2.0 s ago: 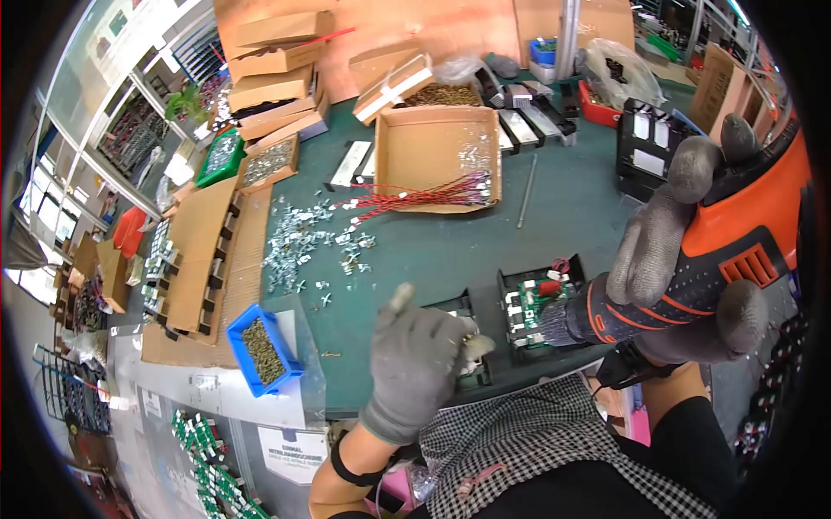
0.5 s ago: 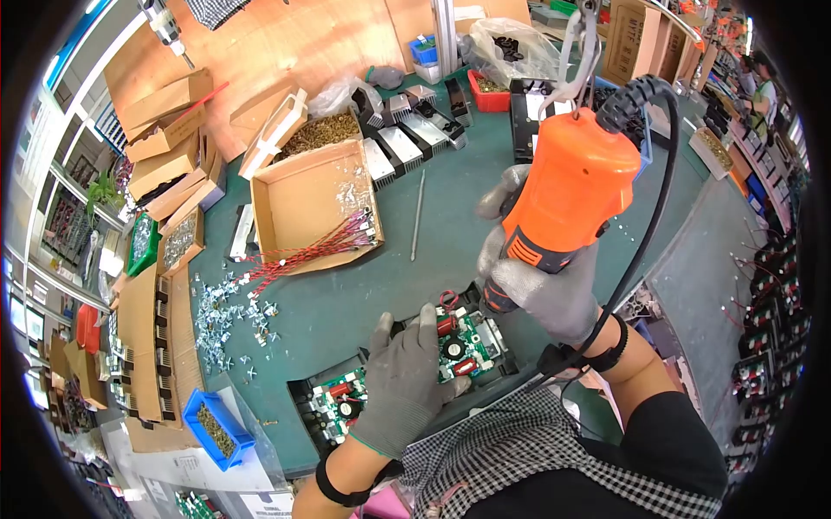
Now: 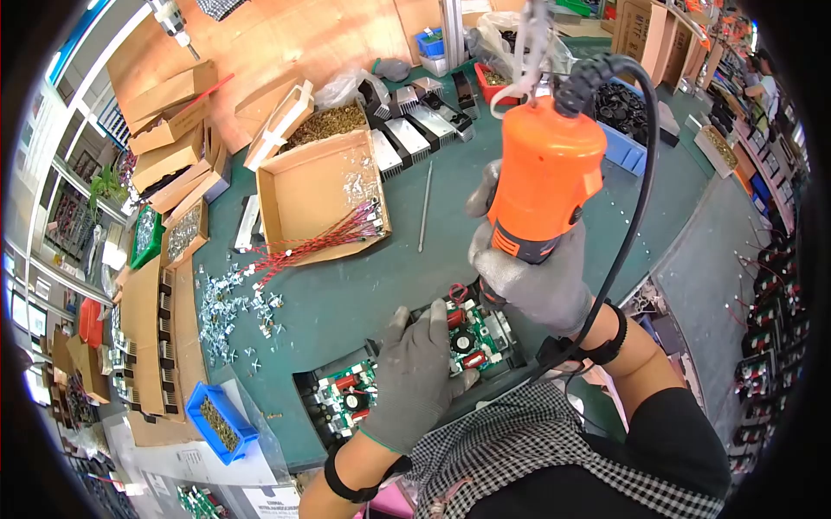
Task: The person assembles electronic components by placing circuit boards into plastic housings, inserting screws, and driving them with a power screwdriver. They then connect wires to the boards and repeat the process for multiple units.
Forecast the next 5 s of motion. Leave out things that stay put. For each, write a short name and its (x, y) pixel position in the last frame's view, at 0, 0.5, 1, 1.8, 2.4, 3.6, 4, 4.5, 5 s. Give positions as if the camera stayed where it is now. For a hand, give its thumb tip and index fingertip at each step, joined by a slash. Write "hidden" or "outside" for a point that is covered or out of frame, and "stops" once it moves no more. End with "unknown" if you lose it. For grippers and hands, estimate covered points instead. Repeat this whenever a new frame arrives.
orange power screwdriver: (543, 188) (542, 192) (534, 212) (552, 216) (544, 210) (586, 259) (572, 251) (540, 198) (438, 222)
left hand: (472, 372)/(438, 302) (469, 369)/(439, 302) (245, 331)/(242, 322) (214, 323)/(214, 322) (209, 317)/(207, 317) (372, 359)/(360, 350) (398, 362)/(385, 350) (391, 351)/(387, 336) (277, 347)/(271, 330)
right hand: (475, 256)/(487, 179) (482, 262)/(484, 178) (499, 258)/(498, 162) (503, 250)/(524, 163) (492, 257)/(508, 167) (593, 336)/(548, 41) (559, 393)/(537, 72) (405, 305)/(451, 147) (390, 308)/(362, 224)

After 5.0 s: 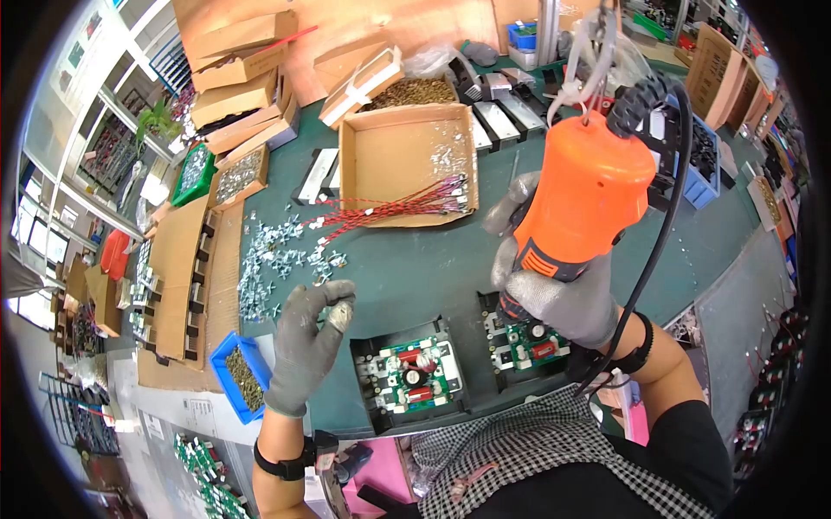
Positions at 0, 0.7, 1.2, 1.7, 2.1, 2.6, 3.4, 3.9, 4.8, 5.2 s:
orange power screwdriver: (580, 208) (610, 225) (702, 358) (648, 349) (611, 332) (510, 267) (467, 267) (536, 276) (561, 362) (403, 408)
left hand: (351, 309)/(343, 289) (324, 309)/(314, 305) (426, 367)/(420, 323) (409, 373)/(398, 336) (401, 371)/(384, 343) (426, 417)/(391, 342) (416, 410)/(394, 345) (259, 317)/(256, 314) (302, 328)/(300, 316) (375, 388)/(348, 356)
right hand: (508, 284)/(508, 192) (534, 291)/(552, 146) (669, 436)/(718, 143) (533, 399)/(594, 166) (479, 369)/(551, 176) (424, 346)/(411, 258) (419, 339)/(392, 258) (441, 353)/(486, 183) (548, 466)/(574, 68) (370, 480)/(360, 175)

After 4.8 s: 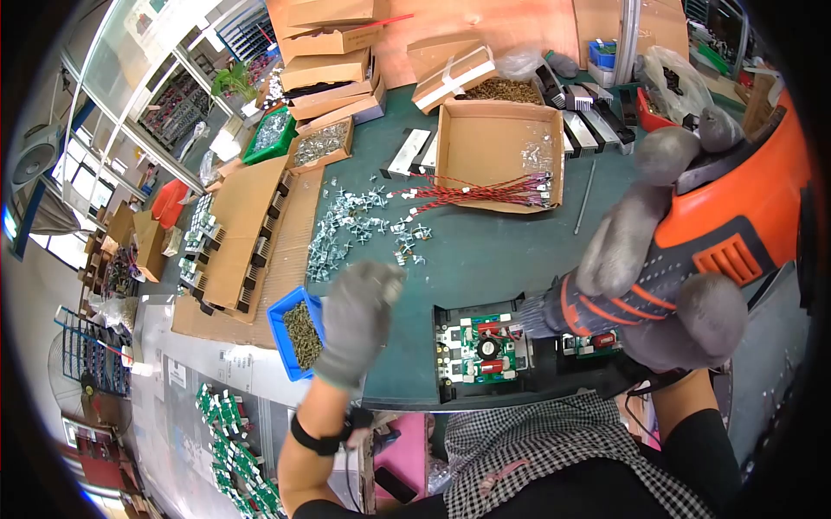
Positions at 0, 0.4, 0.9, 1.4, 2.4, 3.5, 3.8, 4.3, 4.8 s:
orange power screwdriver: (695, 244) (632, 257) (596, 259) (595, 263) (478, 214) (411, 236) (414, 220) (398, 232) (602, 193)
left hand: (396, 283)/(395, 272) (463, 348)/(453, 308) (454, 345)/(445, 312) (447, 350)/(429, 323) (475, 389)/(467, 369) (470, 382)/(467, 366) (470, 380)/(469, 367) (473, 383)/(469, 367) (362, 307)/(361, 296)
right hand: (704, 299)/(690, 96) (585, 347)/(599, 119) (506, 364)/(564, 159) (515, 345)/(560, 152) (415, 293)/(427, 218) (393, 307)/(393, 240) (394, 287)/(400, 225) (392, 300)/(388, 222) (480, 298)/(485, 185)

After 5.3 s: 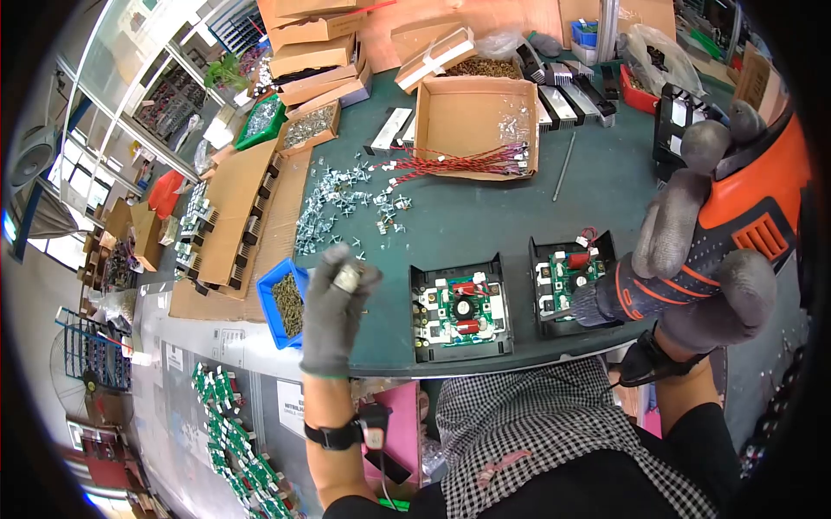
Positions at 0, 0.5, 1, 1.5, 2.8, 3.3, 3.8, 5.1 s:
orange power screwdriver: (721, 234) (774, 288) (785, 305) (770, 236) (723, 205) (723, 218) (726, 213) (739, 175)
long brass screw: (358, 311) (358, 311) (358, 311) (358, 311) hidden hidden (517, 319) hidden
left hand: (356, 270)/(350, 246) (509, 353)/(507, 301) (544, 346)/(539, 306) (590, 329)/(571, 289) (390, 314)/(382, 309) (453, 317)/(443, 310) (521, 319)/(517, 301) (468, 130)/(476, 129)

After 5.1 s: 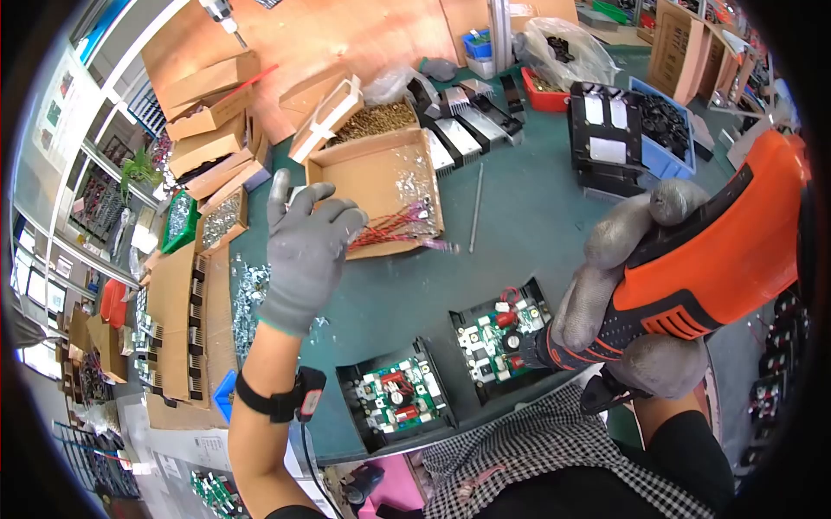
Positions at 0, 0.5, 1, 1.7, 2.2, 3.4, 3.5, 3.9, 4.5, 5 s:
orange power screwdriver: (682, 272) (649, 339) (609, 306) (538, 313) (525, 311) (489, 371) (497, 370) (477, 367) (467, 511) outside
red and black twisted wire with connector: (396, 237) (453, 345) (452, 337) (415, 307) (413, 310) (363, 352) stops
brass screw: hidden hidden hidden hidden hidden hidden (308, 317) (328, 354) (388, 446) (393, 454)
left hand: (347, 226)/(355, 223) (424, 309)/(434, 308) (437, 311)/(441, 307) (460, 409)/(505, 319) (467, 396)/(506, 321) (310, 324)/(298, 315) (313, 325)/(302, 314) (302, 329)/(296, 321) (394, 445)/(378, 439) (403, 454)/(382, 445)
right hand: (633, 359)/(644, 180) (564, 412)/(613, 269) (509, 370)/(538, 274) (468, 375)/(463, 314) (462, 379)/(442, 329) (429, 431)/(447, 254) (437, 430)/(452, 252) (419, 426)/(438, 241) outside/(502, 334) outside/(505, 452)

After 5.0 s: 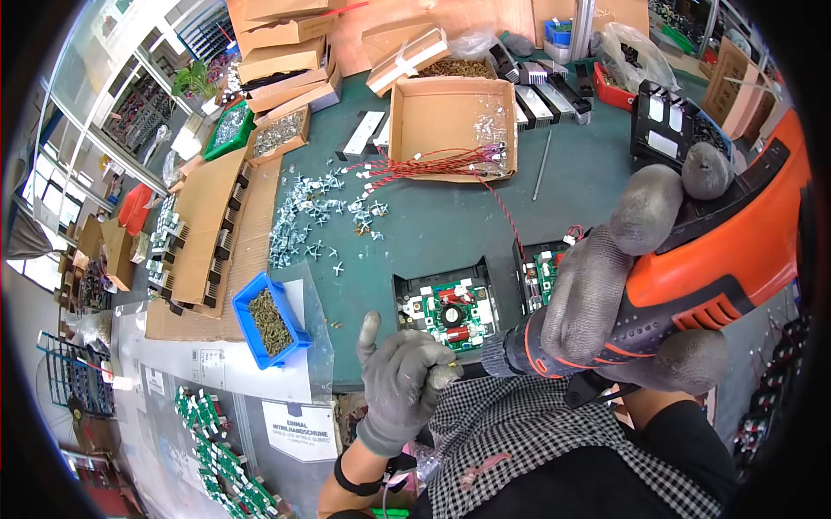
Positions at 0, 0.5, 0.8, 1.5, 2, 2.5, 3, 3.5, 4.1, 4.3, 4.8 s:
orange power screwdriver: (688, 279) (676, 272) (674, 280) (659, 249) (571, 222) (555, 245) (567, 280) (567, 248) (570, 257) (603, 189) (633, 190)
brass screw: (453, 365) (457, 356) (455, 352) (465, 349) hidden hidden hidden hidden hidden hidden hidden
left hand: (465, 364)/(442, 353) (469, 356)/(446, 348) (467, 355)/(446, 348) (477, 352)/(457, 343) (453, 349)/(455, 328) (454, 350)/(455, 328) (456, 349)/(454, 325) (476, 346)/(475, 323) (481, 348)/(481, 324) (425, 351)/(422, 327) (349, 310)/(344, 301)
right hand: (679, 409)/(704, 149) (657, 398)/(666, 147) (646, 385)/(646, 136) (584, 327)/(596, 156) (490, 297)/(495, 210) (466, 308)/(460, 236) (471, 317)/(460, 254) (479, 316)/(473, 255) (490, 321)/(481, 261) (523, 285)/(532, 169) (572, 256)/(579, 120)

